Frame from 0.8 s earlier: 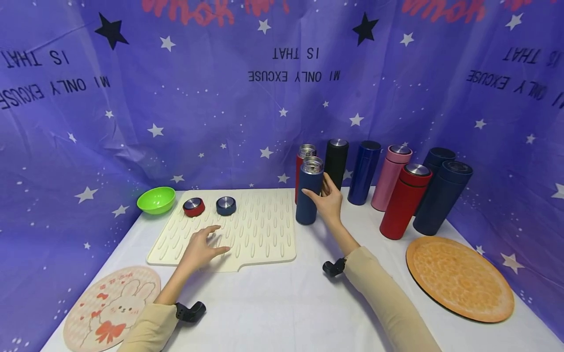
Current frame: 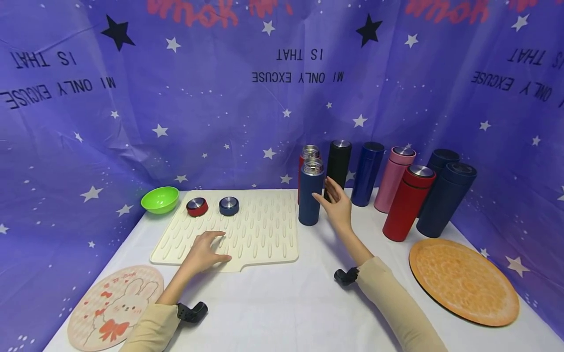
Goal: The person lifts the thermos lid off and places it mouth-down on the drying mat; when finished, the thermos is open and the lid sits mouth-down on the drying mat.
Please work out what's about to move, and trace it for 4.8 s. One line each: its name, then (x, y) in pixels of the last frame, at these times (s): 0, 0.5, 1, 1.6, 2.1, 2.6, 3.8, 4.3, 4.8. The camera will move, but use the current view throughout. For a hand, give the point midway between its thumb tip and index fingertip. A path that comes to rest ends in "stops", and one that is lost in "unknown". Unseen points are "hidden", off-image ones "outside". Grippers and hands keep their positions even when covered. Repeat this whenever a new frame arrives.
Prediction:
black thermos body: (338, 172) (338, 172) (338, 172) (336, 177) (339, 179) (344, 184) (341, 218) (321, 224) (307, 229)
black thermos lid: (340, 147) (340, 147) (340, 147) (340, 147) (343, 148) (350, 150) (335, 181) (305, 193) (278, 213)
left hand: (224, 246) (224, 247) (218, 251) (217, 254) (216, 254) (216, 254) (222, 247) (248, 223) (268, 213)
right hand: (321, 186) (342, 177) (344, 170) (339, 166) (342, 167) (349, 170) (342, 204) (318, 214) (297, 229)

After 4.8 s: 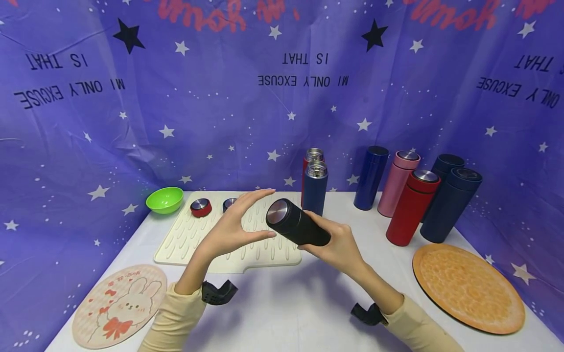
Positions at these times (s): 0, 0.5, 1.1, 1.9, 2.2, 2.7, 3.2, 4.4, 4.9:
black thermos body: (310, 231) (310, 241) (313, 245) (316, 241) (318, 246) (316, 243) (316, 241) (322, 242) (324, 236)
black thermos lid: (282, 214) (274, 230) (274, 232) (276, 226) (276, 234) (275, 230) (276, 228) (281, 231) (281, 225)
left hand: (272, 214) (280, 233) (278, 236) (279, 227) (279, 237) (278, 232) (281, 230) (283, 233) (282, 227)
right hand: (300, 231) (297, 242) (297, 243) (299, 241) (301, 246) (300, 243) (301, 242) (306, 242) (307, 238)

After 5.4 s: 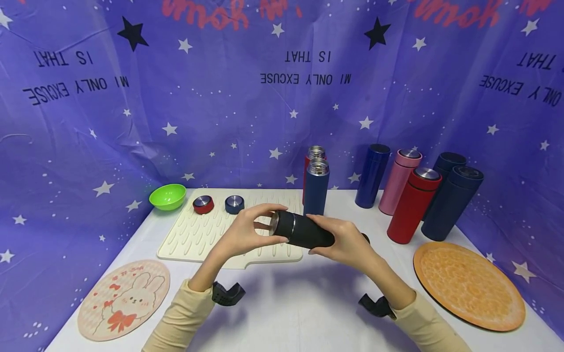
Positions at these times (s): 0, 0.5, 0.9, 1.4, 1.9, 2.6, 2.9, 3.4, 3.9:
black thermos lid: (281, 224) (282, 227) (282, 224) (283, 232) (280, 224) (282, 224) (278, 218) (264, 204) (258, 201)
left hand: (284, 226) (285, 229) (284, 226) (286, 234) (282, 222) (282, 226) (277, 219) (262, 205) (257, 201)
right hand: (306, 236) (308, 238) (307, 238) (309, 242) (307, 237) (308, 236) (309, 235) (310, 231) (316, 218)

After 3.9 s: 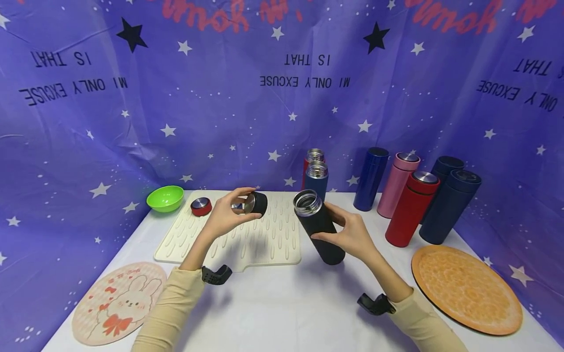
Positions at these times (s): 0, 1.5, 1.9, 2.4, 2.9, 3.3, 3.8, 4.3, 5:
black thermos body: (321, 230) (321, 218) (321, 216) (323, 211) (320, 212) (319, 214) (322, 210) stops
left hand: (255, 203) (260, 202) (258, 200) (254, 212) (234, 236) (228, 252) (227, 256) (214, 259) (205, 261)
right hand: (315, 221) (319, 214) (322, 213) (323, 206) (319, 204) (321, 207) (346, 213) (398, 204) (425, 200)

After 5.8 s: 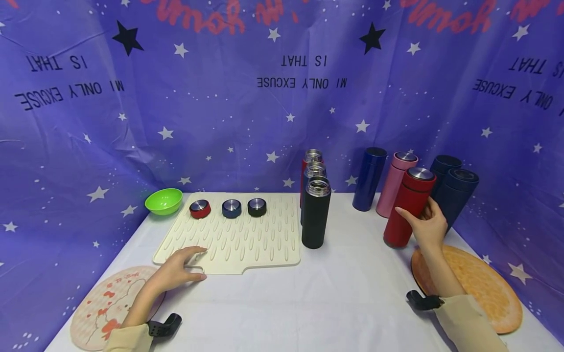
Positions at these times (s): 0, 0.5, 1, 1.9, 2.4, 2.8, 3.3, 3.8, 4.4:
red thermos body: (406, 212) (397, 208) (377, 217) (337, 245) (317, 258) (315, 262) (316, 260) (316, 255) (323, 261)
red thermos lid: (420, 178) (407, 169) (380, 179) (319, 214) (287, 232) (280, 242) (280, 243) (279, 239) (284, 243)
left hand: (204, 264) (204, 264) (205, 262) (251, 231) (280, 230) (289, 247) stops
right hand: (413, 199) (401, 196) (379, 207) (330, 237) (304, 251) (300, 258) (302, 258) (302, 255) (306, 256)

